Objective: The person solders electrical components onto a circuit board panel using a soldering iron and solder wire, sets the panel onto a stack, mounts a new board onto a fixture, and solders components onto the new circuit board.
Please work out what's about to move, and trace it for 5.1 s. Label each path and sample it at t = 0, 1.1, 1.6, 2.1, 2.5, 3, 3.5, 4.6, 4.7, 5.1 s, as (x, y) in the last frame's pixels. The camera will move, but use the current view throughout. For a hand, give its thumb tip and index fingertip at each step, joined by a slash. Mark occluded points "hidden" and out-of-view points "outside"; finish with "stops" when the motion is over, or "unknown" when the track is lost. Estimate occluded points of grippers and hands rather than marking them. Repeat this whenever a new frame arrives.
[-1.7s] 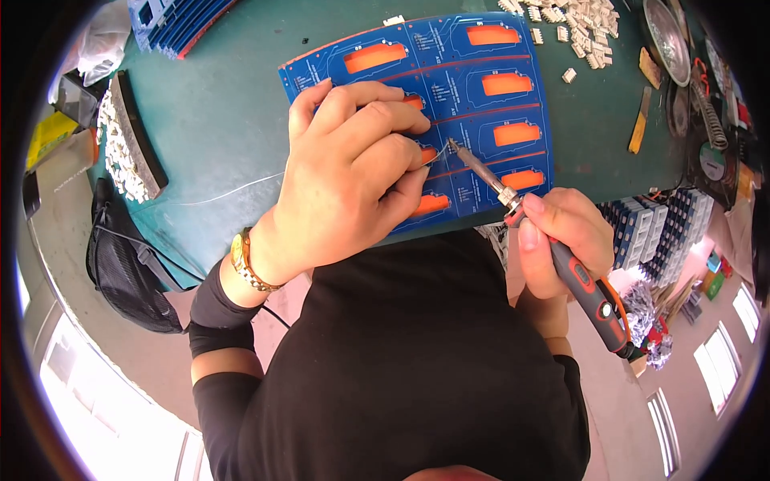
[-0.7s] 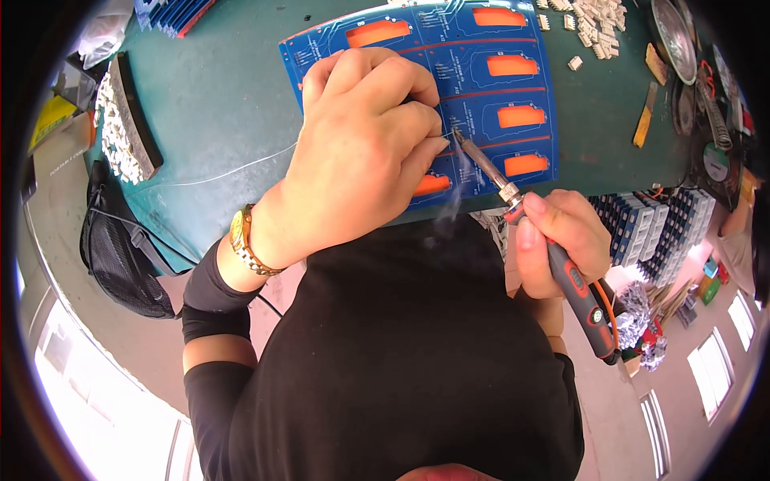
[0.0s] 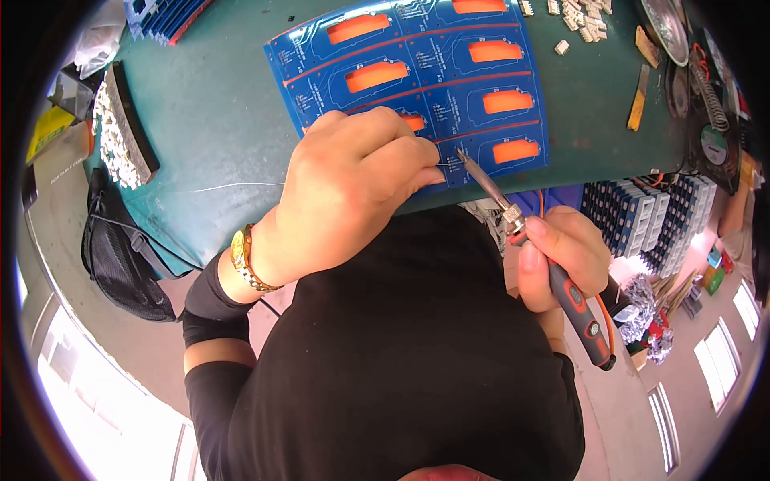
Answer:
soldering iron: (544, 262) (529, 264) (527, 272) (556, 268) (587, 256) (688, 250) (710, 171) (716, 143) stops
solder wire: (274, 184) (288, 184) (232, 217) (240, 211) (224, 218) (215, 114) (219, 6) (200, 86) stops
blue circuit board panel: (421, 90) (421, 90) (421, 90) (421, 90) (421, 90) (421, 90) (421, 90) (437, 97) (444, 64) hidden
left hand: (420, 171)/(423, 163) (434, 180)/(467, 117) (353, 160)/(355, 147) (342, 157)/(346, 146) (322, 151)/(315, 152) (209, 116)/(205, 119) (187, 23)/(191, 15) (296, 61)/(280, 51) (247, 46)/(232, 40) unknown
right hand: (527, 242)/(533, 222) (510, 248)/(519, 227) (508, 250)/(516, 235) (542, 251)/(557, 234) (581, 253)/(608, 228) (696, 232)/(710, 226) (714, 137)/(718, 137) (568, 80)/(564, 60) (585, 69)/(563, 52) (723, 102)/outside

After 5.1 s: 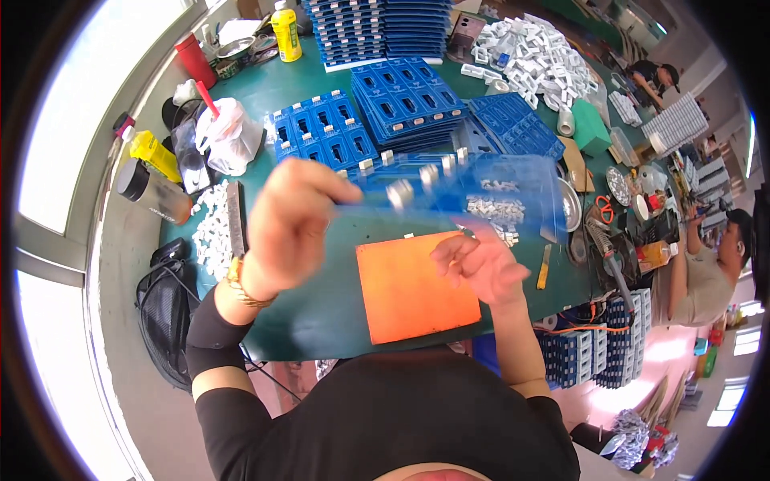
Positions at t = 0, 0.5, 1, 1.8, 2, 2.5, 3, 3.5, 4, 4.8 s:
blue circuit board panel: (445, 192) (473, 215) (515, 184) (507, 207) (508, 209) (506, 210) (502, 211) (485, 189) (419, 93) (406, 97)
left hand: (332, 208)/(328, 212) (374, 197)/(388, 177) (413, 111)/(395, 96) (401, 112)/(379, 82) (399, 110)/(384, 93) (376, 95)/(378, 90) (379, 89)/(380, 74) (439, 150)/(437, 154) (374, 67)/(368, 69) (371, 98)/(348, 80)
right hand: (529, 253)/(457, 219) (553, 216)/(529, 205) (567, 219)/(549, 201) (563, 242)/(550, 225) (562, 242)/(548, 228) (560, 245)/(545, 231) (556, 246)/(542, 233) (553, 216)/(528, 204) (456, 116)/(476, 93) (450, 110)/(457, 99)

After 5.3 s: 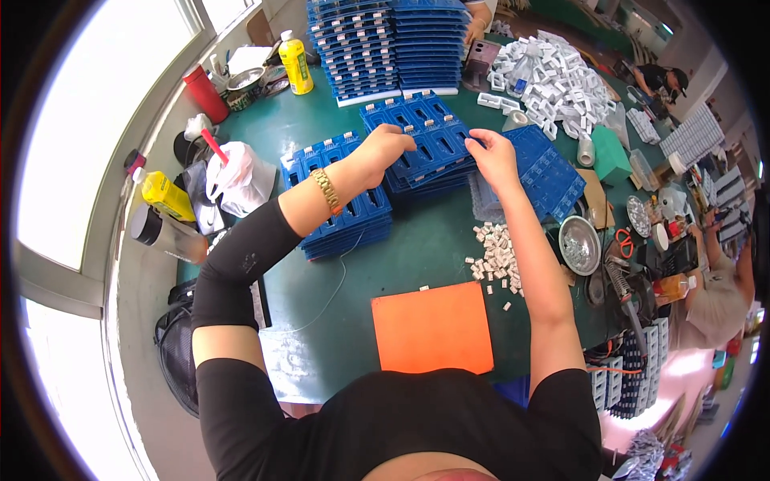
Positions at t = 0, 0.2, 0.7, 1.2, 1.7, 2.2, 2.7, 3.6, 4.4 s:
orange fixture plate: (432, 329) (432, 329) (432, 329) (432, 329) (432, 329) (432, 329) (432, 329) (405, 288) (323, 182)
left hand: (414, 144)/(406, 134) (408, 138)/(401, 127) (407, 138)/(402, 124) (402, 139)/(402, 118) (411, 162)/(384, 134) (400, 183)/(372, 146) (305, 196)/(296, 165) (337, 242)/(346, 221) (330, 122)/(333, 121)
right hand: (466, 141)/(470, 133) (456, 144)/(463, 131) (454, 154)/(469, 130) (460, 148)/(477, 123) (458, 158)/(466, 138) (463, 171)/(472, 145) (450, 305)/(445, 284) (460, 328)/(488, 297) (354, 231)/(348, 215)

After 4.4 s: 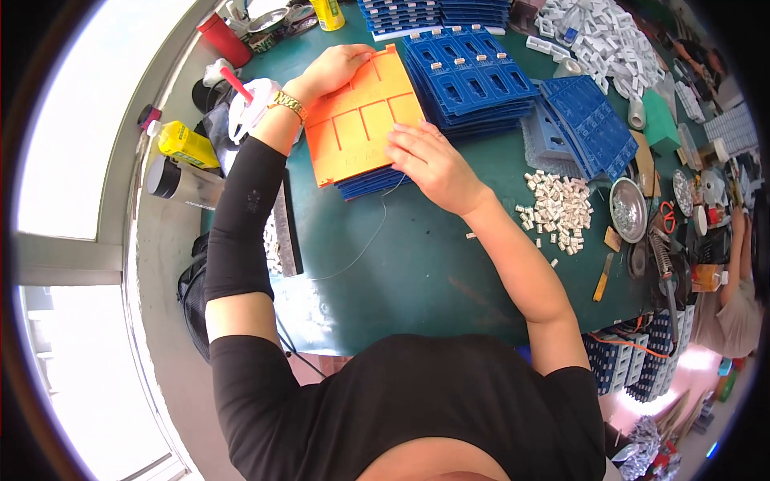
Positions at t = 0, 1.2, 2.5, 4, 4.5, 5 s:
orange fixture plate: (363, 117) (378, 121) (384, 111) (465, 305) stops
left hand: (369, 54)/(372, 54) (379, 64)/(382, 64) (369, 47)/(365, 50) (408, 314)/(432, 313) (401, 316)/(434, 311) (410, 301)/(424, 276)
right hand: (399, 169)/(393, 150) (399, 208)/(394, 198) (397, 149)/(392, 150) (530, 269)/(514, 264) (535, 276)/(516, 268) (653, 305)/(657, 303)

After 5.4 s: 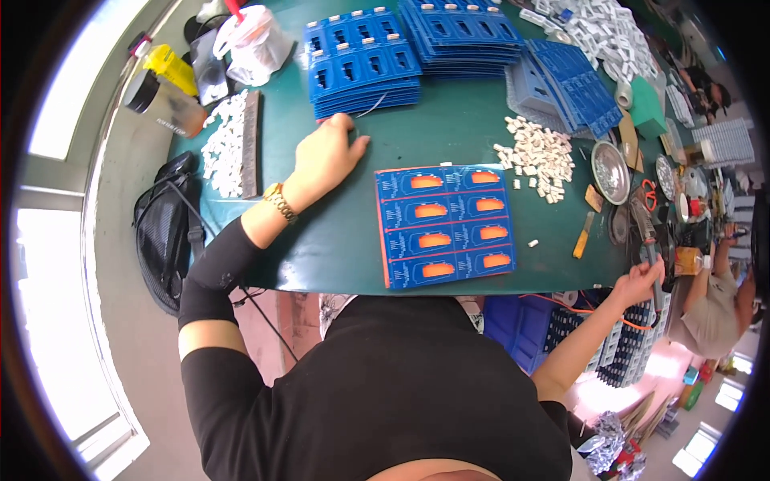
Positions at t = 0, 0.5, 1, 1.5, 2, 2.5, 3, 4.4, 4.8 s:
soldering iron: (651, 250) (646, 257) (598, 259) (458, 212) (543, 234) (546, 210) (444, 231) (433, 231) (431, 237)
solder wire: (359, 117) (374, 135) (392, 189) (289, 229) (325, 222) (287, 207) (285, 207) (296, 213) (295, 213)
left hand: (363, 140)/(346, 129) (363, 132)/(359, 131) (387, 185)/(381, 187) (385, 217)/(378, 218) (483, 246)/(480, 243) (353, 207)/(354, 203) (336, 217)/(333, 222) (342, 222)/(343, 222) (344, 222)/(345, 221)
right hand: (660, 261)/(658, 255) (647, 259)/(652, 251) (594, 285)/(594, 252) (436, 226)/(439, 215) (530, 241)/(540, 227) (539, 234)/(556, 199) (438, 229)/(432, 211) (430, 235)/(416, 213) (430, 244)/(416, 221)

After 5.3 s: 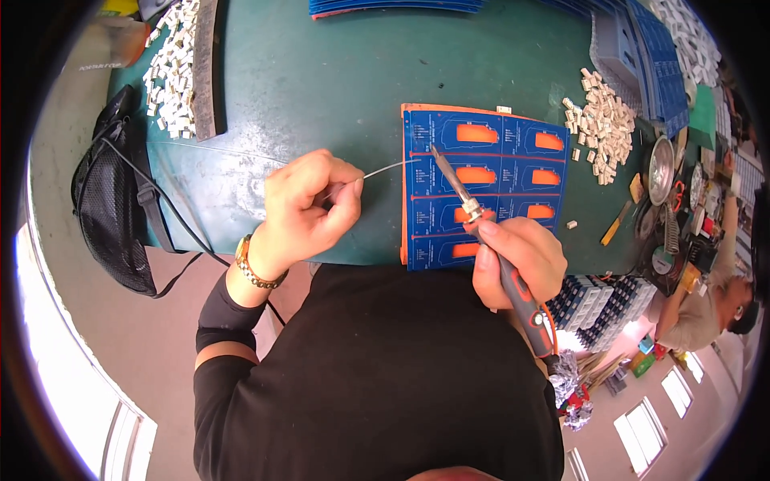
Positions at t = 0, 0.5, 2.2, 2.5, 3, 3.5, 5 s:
soldering iron: (497, 250) (483, 264) (483, 282) (484, 295) (473, 296) (469, 304) (479, 307)
solder wire: (277, 160) (286, 166) (301, 176) (310, 180) (328, 181) (330, 182) (339, 187)
left hand: (349, 182)/(346, 190) (349, 195)/(351, 202) (368, 203)/(368, 212) (372, 217)/(369, 222) (381, 221)/(379, 226) (388, 223)/(386, 226) (383, 228)/(385, 225)
right hand: (483, 240)/(483, 221) (469, 251)/(469, 236) (470, 267)/(472, 257) (472, 286)/(476, 269) (466, 289)/(469, 274) (458, 295)/(460, 287) (475, 298)/(475, 288)

